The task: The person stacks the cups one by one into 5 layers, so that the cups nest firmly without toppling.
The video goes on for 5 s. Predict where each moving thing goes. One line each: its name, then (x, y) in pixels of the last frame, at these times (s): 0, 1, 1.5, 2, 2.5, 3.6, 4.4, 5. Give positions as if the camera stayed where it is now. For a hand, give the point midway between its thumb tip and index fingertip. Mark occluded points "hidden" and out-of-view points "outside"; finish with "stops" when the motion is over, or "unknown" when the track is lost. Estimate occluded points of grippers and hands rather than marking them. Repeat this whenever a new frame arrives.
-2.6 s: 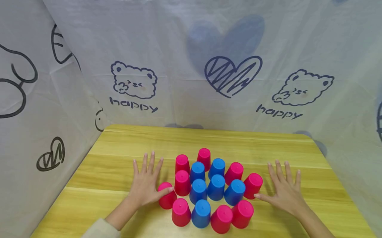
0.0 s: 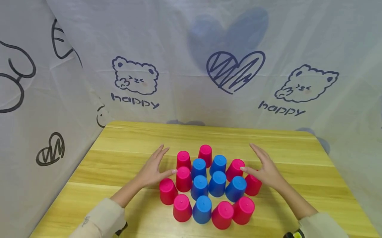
pink plastic cup: (205, 155) (205, 155) (205, 155) (205, 155) (205, 155) (198, 145) (194, 145) (194, 144)
left hand: (172, 157) (176, 153) (179, 154) (181, 155) (183, 154) stops
right hand: (242, 153) (217, 147) (208, 146) (205, 147) (204, 148) (197, 138) (193, 139) (205, 136)

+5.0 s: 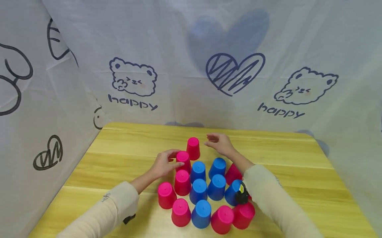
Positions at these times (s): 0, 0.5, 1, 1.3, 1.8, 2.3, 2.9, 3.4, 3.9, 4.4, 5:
pink plastic cup: (183, 161) (185, 152) (193, 146) (198, 142) (205, 140) (208, 141) (209, 149) (209, 150) (220, 152) stops
left hand: (182, 155) (183, 145) (189, 138) (195, 135) (202, 133) (205, 135) (207, 141) (207, 143) stops
right hand: (204, 138) (217, 141) (224, 149) (231, 153) (241, 158) (250, 164) (251, 168) (251, 172) (252, 176) stops

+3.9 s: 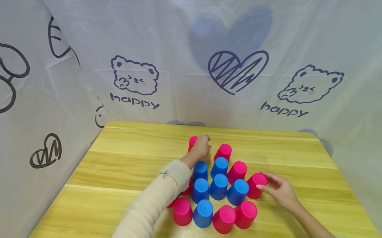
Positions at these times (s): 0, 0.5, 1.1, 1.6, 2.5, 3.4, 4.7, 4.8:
pink plastic cup: (223, 153) (223, 153) (223, 153) (223, 153) (224, 151) (214, 150) (208, 148) (208, 148)
left hand: (209, 142) (210, 142) (211, 141) (216, 142) (222, 146) (213, 143) (205, 134) (204, 134)

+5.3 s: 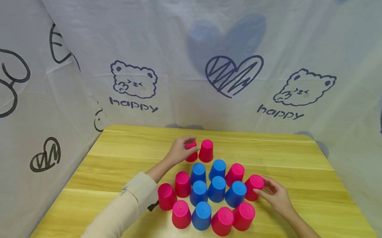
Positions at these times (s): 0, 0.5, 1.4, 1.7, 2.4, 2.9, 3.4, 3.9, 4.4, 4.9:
pink plastic cup: (254, 188) (254, 187) (257, 178) (255, 173) (245, 155) (234, 153) (227, 152) (223, 152) (221, 151) (221, 150)
left hand: (196, 142) (187, 152) (170, 175) (170, 178) (170, 184) (171, 185) (171, 187) (170, 187) (168, 188) (167, 189)
right hand: (253, 181) (253, 180) (257, 170) (254, 165) (244, 149) (234, 146) (225, 144) (223, 145) stops

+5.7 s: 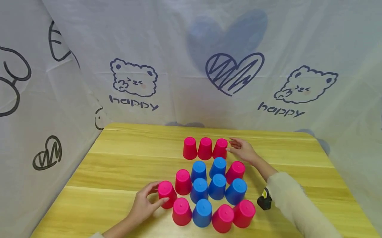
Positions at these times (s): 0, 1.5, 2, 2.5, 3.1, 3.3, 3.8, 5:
pink plastic cup: (167, 194) (159, 170) (166, 162) (177, 153) (196, 147) (201, 148) (210, 147) (225, 143)
pink plastic cup: (236, 172) (235, 171) (235, 171) (235, 171) (236, 171) (236, 172) (236, 172) (246, 175)
left hand: (167, 187) (157, 163) (164, 155) (175, 146) (194, 141) (198, 141) (208, 140) (224, 137)
right hand: (226, 142) (235, 162) (234, 164) (234, 165) (234, 166) (234, 166) (234, 166) (245, 168)

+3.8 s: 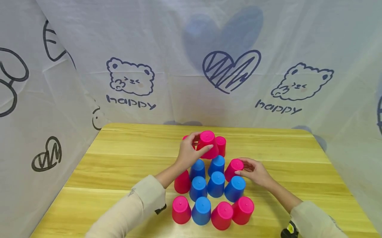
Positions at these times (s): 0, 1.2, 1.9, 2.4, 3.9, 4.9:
pink plastic cup: (208, 145) (223, 141) (231, 141) (235, 146) (234, 156) (234, 152)
pink plastic cup: (234, 169) (244, 172) (247, 173) (247, 174) (247, 174) (245, 169)
left hand: (206, 138) (222, 135) (229, 134) (233, 139) (232, 149) (232, 140)
right hand: (233, 163) (243, 165) (246, 165) (247, 166) (246, 167) (244, 160)

